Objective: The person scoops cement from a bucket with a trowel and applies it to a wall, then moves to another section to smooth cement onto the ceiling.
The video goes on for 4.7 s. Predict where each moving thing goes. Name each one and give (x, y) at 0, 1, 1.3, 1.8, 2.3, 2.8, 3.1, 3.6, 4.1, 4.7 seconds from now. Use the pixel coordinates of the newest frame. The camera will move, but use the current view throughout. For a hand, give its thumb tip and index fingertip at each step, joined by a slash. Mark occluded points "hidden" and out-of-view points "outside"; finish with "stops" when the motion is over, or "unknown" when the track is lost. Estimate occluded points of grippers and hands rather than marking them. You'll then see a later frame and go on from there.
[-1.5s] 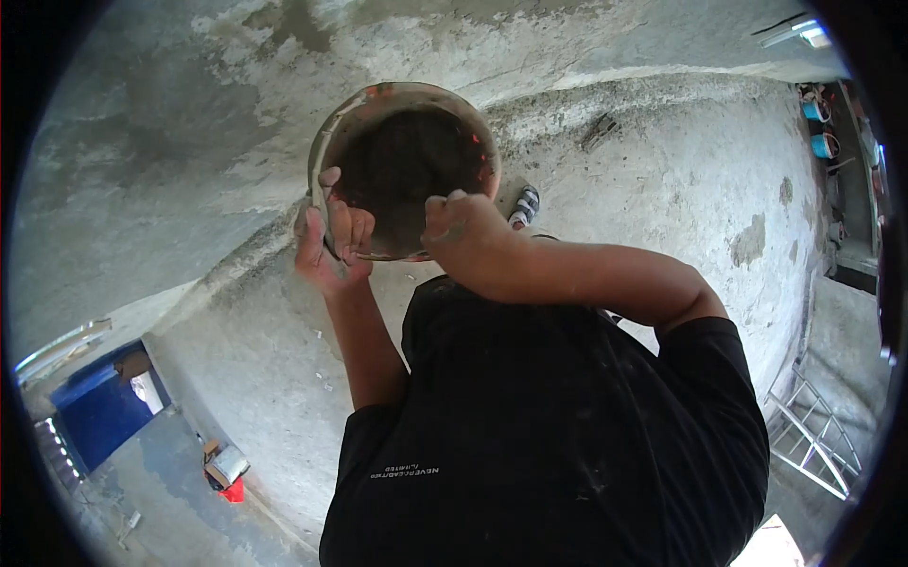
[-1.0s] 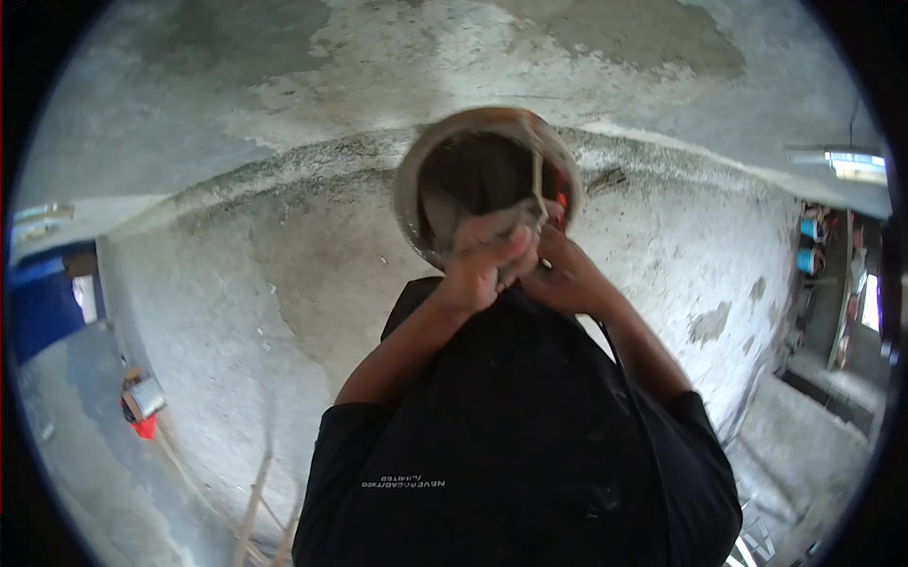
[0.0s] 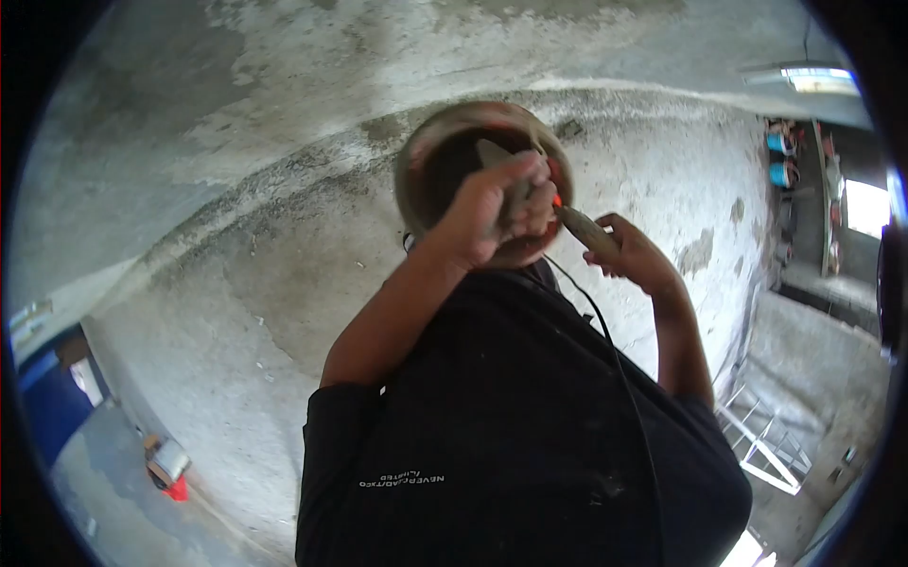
cement-coated orange bucket: (482, 181) (459, 141) (459, 152) (494, 160) (509, 174) (488, 190) (465, 193) (479, 179) (488, 190) (467, 183)
pointed trowel: (550, 206) (443, 163) (438, 193) (477, 198) (508, 202) (483, 226) (486, 224) (540, 217) (487, 237) (465, 220)
left hand: (532, 155)/(546, 191) (400, 64)/(403, 99) (412, 81)/(419, 119) (486, 126)/(488, 164) (498, 134)/(497, 171) (479, 137)/(472, 174) (460, 135)/(455, 171) (521, 158)/(521, 200) (588, 208)/(575, 246) (558, 182)/(558, 226)
right hand: (590, 255)/(593, 233) (471, 180)/(461, 173) (448, 212)/(455, 203) (488, 211)/(489, 201) (524, 198)/(529, 194) (519, 206)/(503, 204) (538, 195)/(523, 201) (544, 212)/(542, 222) (555, 268)/(547, 259) (539, 233)/(534, 240)

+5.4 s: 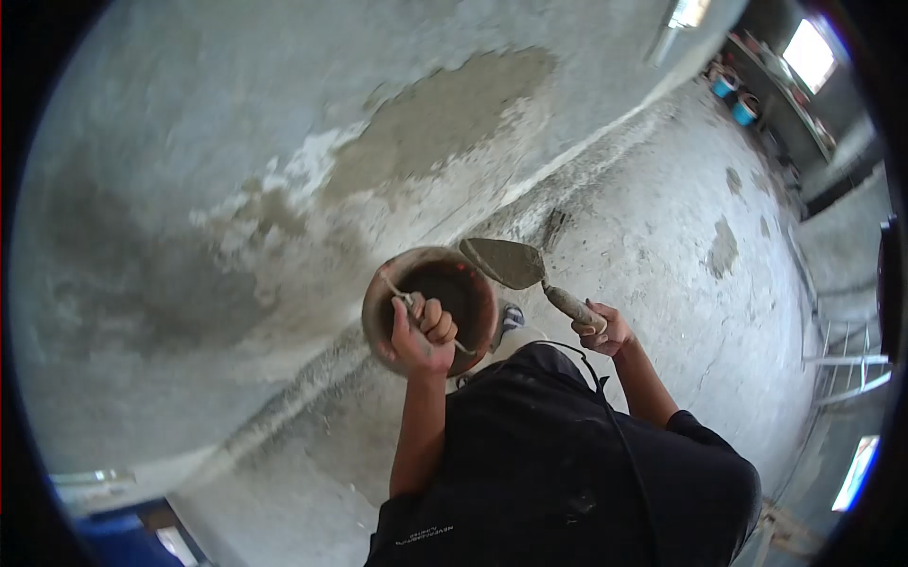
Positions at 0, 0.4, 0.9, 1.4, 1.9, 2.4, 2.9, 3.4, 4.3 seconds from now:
cement-coated orange bucket: (430, 310) (440, 286) (470, 237) (444, 257) (437, 248) (468, 254) (464, 258) (470, 245) (526, 156)
pointed trowel: (536, 278) (610, 208) (554, 151) (488, 131) (501, 130) (504, 135) (490, 140) (477, 167) (503, 201)
left hand: (394, 301)/(417, 318) (395, 250)/(414, 268) (402, 243)/(417, 258) (386, 248)/(399, 259) (380, 242)/(394, 253) (410, 239)/(421, 251) (413, 244)/(424, 255) (417, 233)/(430, 245) (478, 134)/(493, 144)
right hand: (592, 299)/(573, 311) (627, 267)/(603, 247) (549, 180)/(547, 171) (477, 160)/(495, 152) (488, 158)/(505, 151) (491, 164)/(508, 157) (489, 173)/(502, 161) (492, 203)/(498, 187) (522, 208)/(523, 209)

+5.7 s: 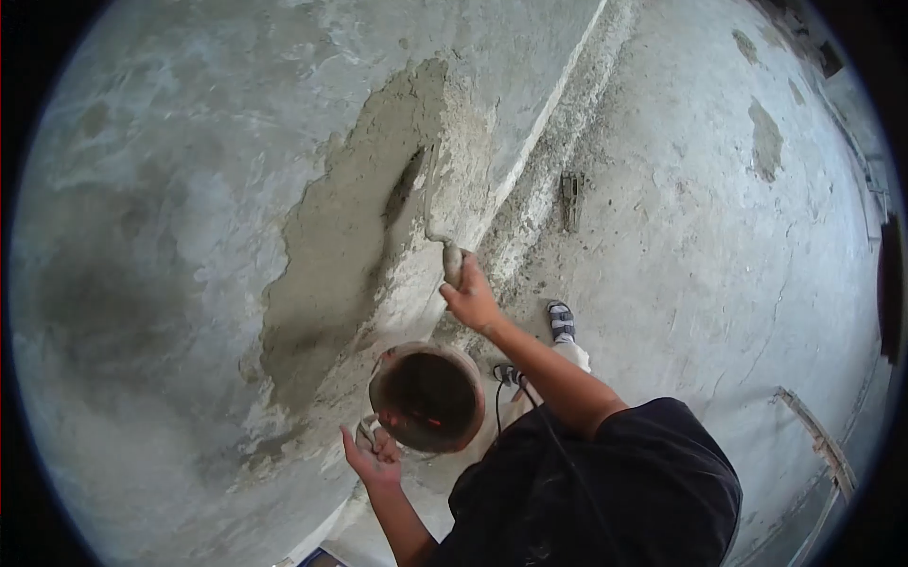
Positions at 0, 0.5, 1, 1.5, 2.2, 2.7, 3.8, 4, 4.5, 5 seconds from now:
cement-coated orange bucket: (427, 397) (402, 405) (421, 400) (469, 364) (582, 441) (669, 391) (611, 370) (599, 366) (611, 327) (608, 355)
pointed trowel: (434, 227) (431, 233) (457, 280) (510, 367) (603, 428) hidden hidden (610, 348) (624, 314) (618, 340)
flat rectangular finishing trowel: (570, 201) (570, 201) (570, 201) (570, 201) (570, 201) (584, 206) (498, 169) (466, 158) (478, 154) (427, 119)
left hand: (338, 426)/(372, 416) (328, 441)/(358, 430) (343, 427)/(378, 415) (407, 386)/(433, 381) (597, 471)/(610, 474) (636, 415)/(648, 412) unknown
right hand: (443, 287)/(456, 255) (429, 290)/(449, 257) (468, 327)/(472, 300) (529, 364)/(534, 357) (612, 204)/(607, 199) (598, 206)/(595, 205) unknown

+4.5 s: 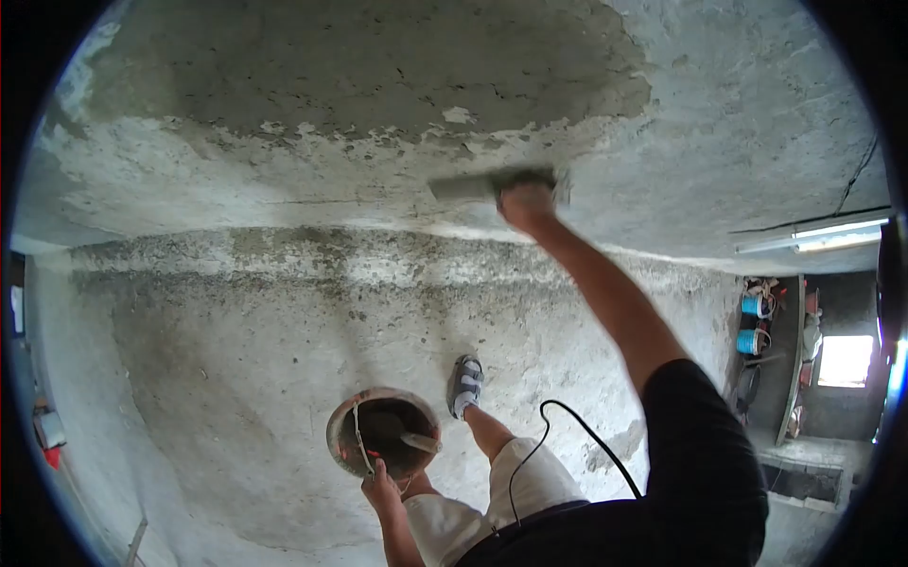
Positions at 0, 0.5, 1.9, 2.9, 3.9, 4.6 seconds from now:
cement-coated orange bucket: (383, 434) (354, 449) (373, 440) (347, 437) (323, 465) (276, 468)
pointed trowel: (407, 439) (377, 450) (396, 441) (370, 439) (343, 465) (292, 468)
flat rectangular finishing trowel: (502, 186) (549, 110) (561, 93) (425, 186) (316, 57) (215, 16)
left hand: (376, 462)/(382, 479) (354, 470)/(360, 492) (371, 463)/(376, 486) (340, 472)/(348, 493) (328, 489)/(336, 509) (281, 490)/(292, 511)
right hand: (505, 201)/(515, 201) (561, 155)/(580, 153) (546, 135)/(574, 139) (421, 201)/(441, 199) (309, 109)/(365, 98) (194, 78)/(259, 42)

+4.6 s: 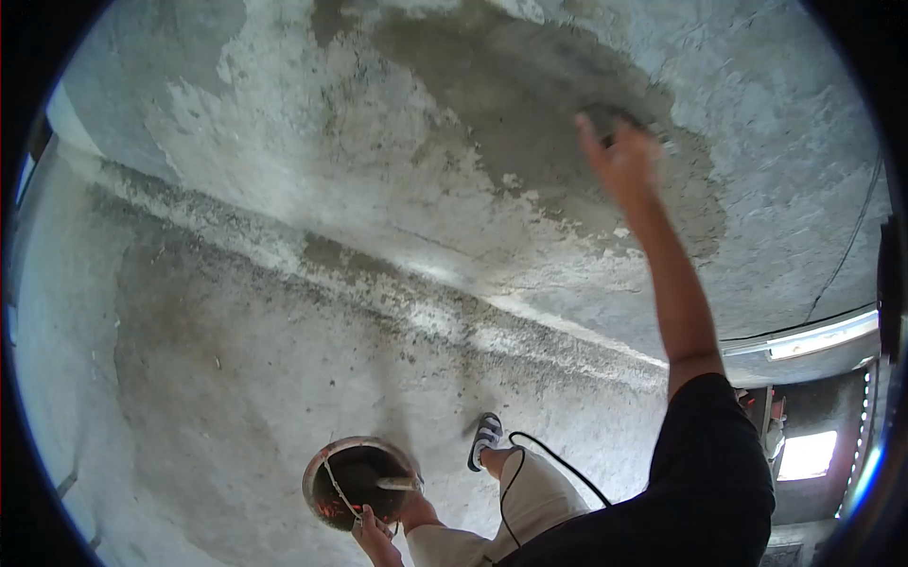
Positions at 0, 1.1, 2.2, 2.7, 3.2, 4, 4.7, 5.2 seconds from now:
cement-coated orange bucket: (362, 482) (341, 466) (319, 482) (333, 483) (346, 442) (344, 415) (412, 406) (435, 377)
pointed trowel: (383, 483) (366, 462) (344, 475) (360, 482) (377, 438) (371, 417) (436, 412) (459, 383)
flat rectangular finishing trowel: (589, 102) (459, 102) (350, 193) (613, 67) (449, 245) (530, 202) (714, 172) (503, 287)
left hand: (363, 506)/(371, 529) (336, 488)/(351, 511) (316, 527)/(341, 548) (329, 499)/(345, 525) (335, 490)/(357, 517) (341, 454)/(348, 479) (402, 423)/(405, 450) (431, 421)/(436, 446)
right hand: (567, 133)/(595, 142) (449, 125)/(467, 119) (338, 208)/(350, 204) (614, 89)/(641, 119) (439, 239)/(454, 249) (525, 203)/(545, 231) (718, 185)/(720, 196) (501, 275)/(512, 288)

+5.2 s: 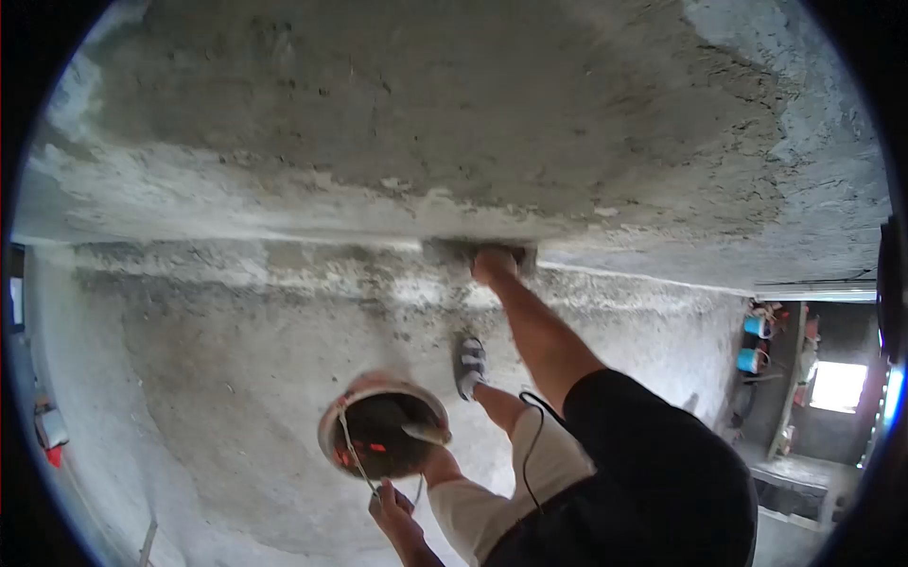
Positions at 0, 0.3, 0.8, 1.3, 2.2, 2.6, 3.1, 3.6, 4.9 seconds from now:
cement-coated orange bucket: (383, 428) (390, 455) (382, 426) (450, 481) (488, 513) (504, 452) (575, 482) outside outside
pointed trowel: (411, 430) (419, 456) (410, 431) (477, 480) (509, 505) (527, 448) (597, 472) outside (459, 559)
flat rectangular finishing trowel: (480, 257) (586, 271) (680, 209) (493, 287) (547, 211) (513, 310) (514, 330) stops
left hand: (382, 479)/(390, 502) (383, 473)/(392, 499) (378, 463)/(384, 484) (443, 539)/(456, 557) (491, 538)/(502, 553) (514, 508)/(525, 522) (549, 519)/(562, 533) outside outside
right hand: (466, 255)/(484, 265) (598, 287)/(611, 297) (696, 228)/(697, 243) (498, 301)/(505, 304) (562, 245)/(579, 256) (508, 314)/(518, 311) (622, 314)/(592, 326) (803, 433)/(794, 432) (500, 550)/(484, 525)

